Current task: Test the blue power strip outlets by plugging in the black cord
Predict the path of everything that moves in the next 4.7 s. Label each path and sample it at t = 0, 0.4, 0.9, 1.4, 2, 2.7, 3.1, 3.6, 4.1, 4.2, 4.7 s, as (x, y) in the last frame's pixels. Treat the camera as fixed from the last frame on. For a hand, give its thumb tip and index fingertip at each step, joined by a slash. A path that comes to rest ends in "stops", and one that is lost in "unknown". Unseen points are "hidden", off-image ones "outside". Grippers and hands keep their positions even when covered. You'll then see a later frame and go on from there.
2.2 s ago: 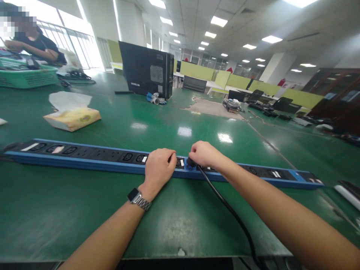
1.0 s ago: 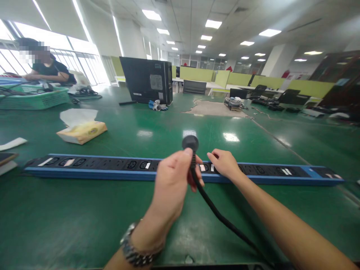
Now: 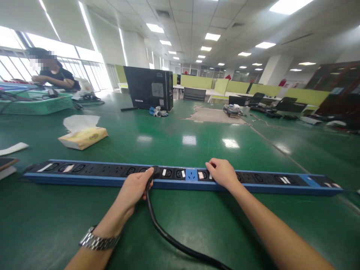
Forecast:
black power cord with plug: (166, 235) (166, 238) (179, 228) (178, 241) (225, 218) (258, 218) (277, 218) (264, 224) (280, 219) (316, 213) (325, 225)
left hand: (157, 166)/(153, 183) (157, 168)/(155, 183) (145, 158)/(147, 172) (158, 168)/(153, 185) (192, 169)/(189, 181) (175, 166)/(173, 168) stops
right hand: (207, 162)/(209, 169) (207, 162)/(209, 169) (208, 162)/(210, 169) (208, 162)/(210, 169) (193, 165)/(192, 170) unknown

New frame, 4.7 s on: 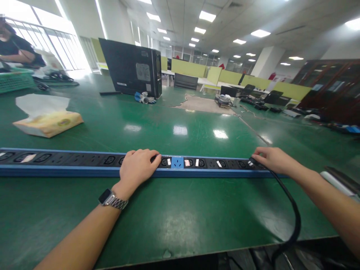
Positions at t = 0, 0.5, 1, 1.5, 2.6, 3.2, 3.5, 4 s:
black power cord with plug: (294, 204) (292, 211) (327, 211) hidden (330, 216) (305, 212) (299, 215) (248, 205)
right hand: (254, 155)/(255, 159) (264, 155)/(265, 159) (285, 161)/(285, 164) unknown

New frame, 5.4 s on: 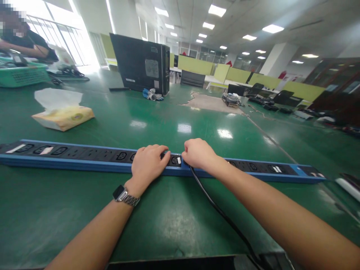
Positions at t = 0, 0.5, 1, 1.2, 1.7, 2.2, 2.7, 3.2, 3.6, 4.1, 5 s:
black power cord with plug: (220, 212) (223, 213) (172, 231) (179, 221) (215, 217) (210, 215) (292, 210) (269, 208) (266, 217) (311, 210) (341, 220)
left hand: (169, 150)/(168, 151) (202, 155)/(201, 166) (153, 155)/(149, 173) (153, 152)/(148, 171) (194, 155)/(193, 175) (187, 149)/(184, 168) (179, 152)/(173, 158) stops
right hand: (187, 153)/(187, 153) (204, 150)/(206, 155) (204, 151)/(206, 157) (206, 150)/(207, 156) (205, 147)/(207, 156) (194, 150)/(197, 155) (242, 152)/(239, 150) (225, 157)/(225, 157) (221, 160)/(223, 160) (269, 161)/(267, 162) (291, 165)/(289, 164)

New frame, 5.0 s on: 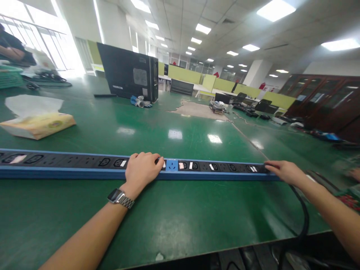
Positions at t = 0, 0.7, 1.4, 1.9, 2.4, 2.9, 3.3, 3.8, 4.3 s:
black power cord with plug: (305, 210) (314, 215) (309, 214) (285, 216) (286, 210) (249, 211) (245, 208) (243, 216) (245, 204)
left hand: (163, 157)/(159, 162) (164, 157)/(160, 162) (164, 157)/(159, 162) (164, 158)/(160, 161) (164, 158)/(160, 162) (163, 158)/(160, 161) (163, 158)/(160, 161) (149, 155)/(148, 156) (147, 156)/(146, 159)
right hand: (266, 165)/(265, 164) (273, 166)/(272, 164) (265, 166)/(264, 165) (252, 161)/(251, 162) (244, 152)/(243, 156) (212, 157)/(213, 161) (209, 156)/(211, 160) stops

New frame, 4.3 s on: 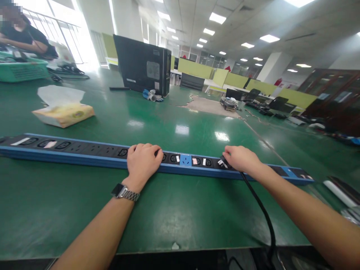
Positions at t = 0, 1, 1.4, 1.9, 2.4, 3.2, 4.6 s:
black power cord with plug: (261, 206) (256, 216) (239, 202) (222, 208) (219, 207) (224, 208) (177, 218)
left hand: (161, 150)/(160, 153) (162, 150)/(160, 153) (162, 150)/(160, 155) (162, 149)/(161, 151) (164, 150)/(165, 153) (196, 184)/(197, 193) (149, 147)/(144, 162)
right hand: (222, 155)/(225, 158) (218, 158)/(220, 160) (200, 142)/(202, 145) (185, 151)/(185, 150) (185, 152)/(185, 152) (187, 151)/(188, 152) (193, 148)/(195, 155)

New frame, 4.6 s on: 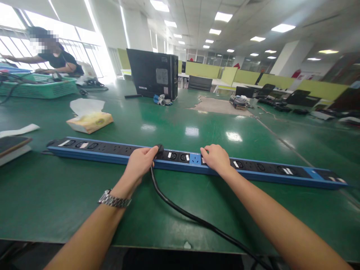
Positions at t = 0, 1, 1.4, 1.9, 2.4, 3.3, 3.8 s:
black power cord with plug: (188, 215) (213, 208) (213, 209) (214, 210) (257, 209) (248, 219) (297, 221)
left hand: (160, 148)/(156, 161) (199, 154)/(195, 171) (198, 153)/(193, 168) (199, 154)/(193, 170) (200, 148)/(198, 150) (188, 153)/(185, 152) (188, 153)/(185, 153)
right hand: (202, 148)/(205, 155) (223, 152)/(225, 160) (224, 152)/(225, 160) (227, 149)/(226, 157) (237, 153)/(240, 160) (226, 159)/(227, 161) (253, 158)/(250, 160)

